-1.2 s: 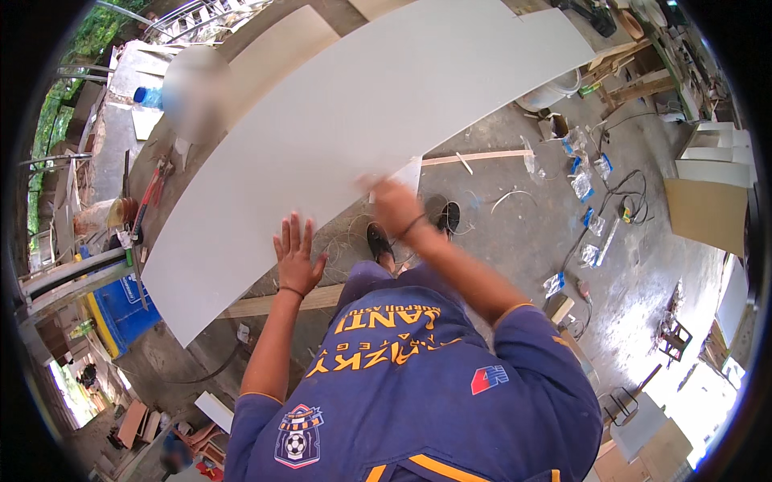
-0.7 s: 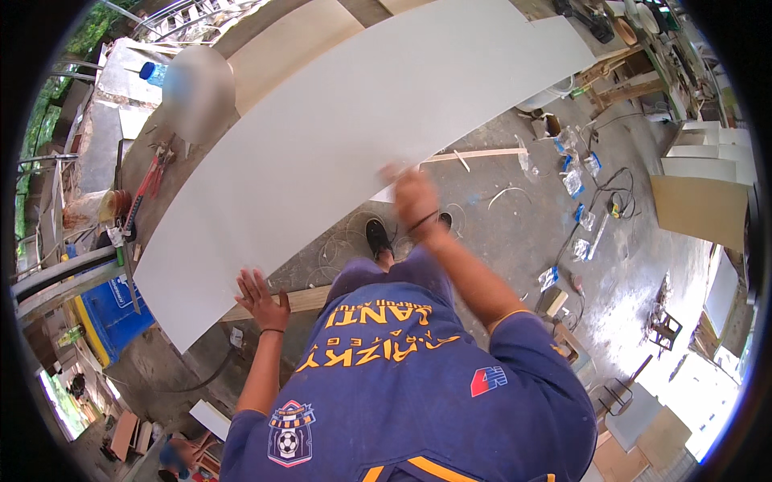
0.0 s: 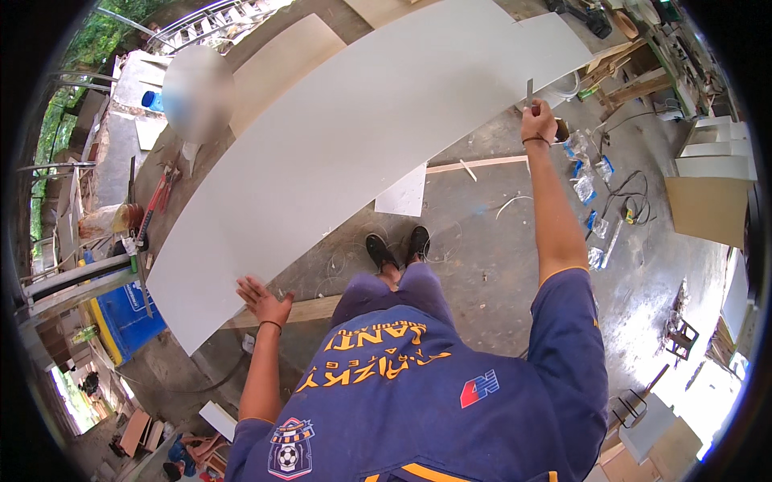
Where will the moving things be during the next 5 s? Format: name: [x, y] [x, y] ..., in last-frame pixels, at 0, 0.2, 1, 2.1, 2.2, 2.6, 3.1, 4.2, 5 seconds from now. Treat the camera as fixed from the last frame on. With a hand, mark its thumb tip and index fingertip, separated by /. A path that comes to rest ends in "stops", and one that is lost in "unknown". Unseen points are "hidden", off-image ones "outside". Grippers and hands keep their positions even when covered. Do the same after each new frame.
small flat metal blade: [530, 93] [525, 95] [432, 148] [254, 285] [293, 238] [349, 201] [334, 218] [265, 270] [279, 279]
left hand: [290, 292]/[245, 273] [292, 295]/[247, 272] [225, 297]/[210, 281] [242, 302]/[216, 286] [246, 316]/[221, 298] [219, 334]/[201, 326] [201, 335]/[190, 328] [199, 343]/[201, 342] [188, 325]/[192, 326]
right hand: [528, 109]/[532, 97] [525, 108]/[526, 96] [435, 167]/[432, 149] [271, 289]/[258, 279] [304, 250]/[290, 238] [357, 212]/[346, 197] [339, 239]/[333, 223] [275, 283]/[261, 269] [285, 285]/[274, 274]

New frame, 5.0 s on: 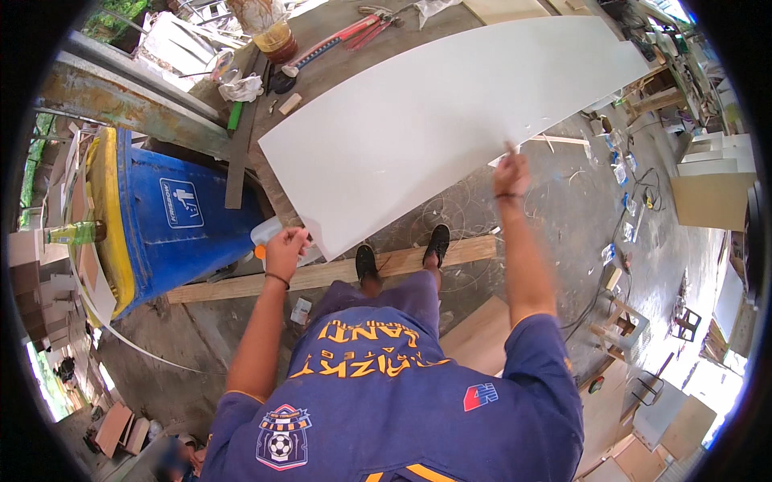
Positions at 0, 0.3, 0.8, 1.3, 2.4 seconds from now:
small flat metal blade: [509, 148] [316, 260] [310, 251] [337, 254] [455, 227]
left hand: [304, 231]/[306, 236] [302, 212]/[299, 221] [307, 213]/[301, 219] [308, 211]/[303, 218] [362, 257]/[351, 220]
right hand: [509, 158]/[508, 141] [347, 265]/[333, 250] [328, 272]/[314, 257] [347, 270]/[336, 252] [442, 239]/[451, 224]

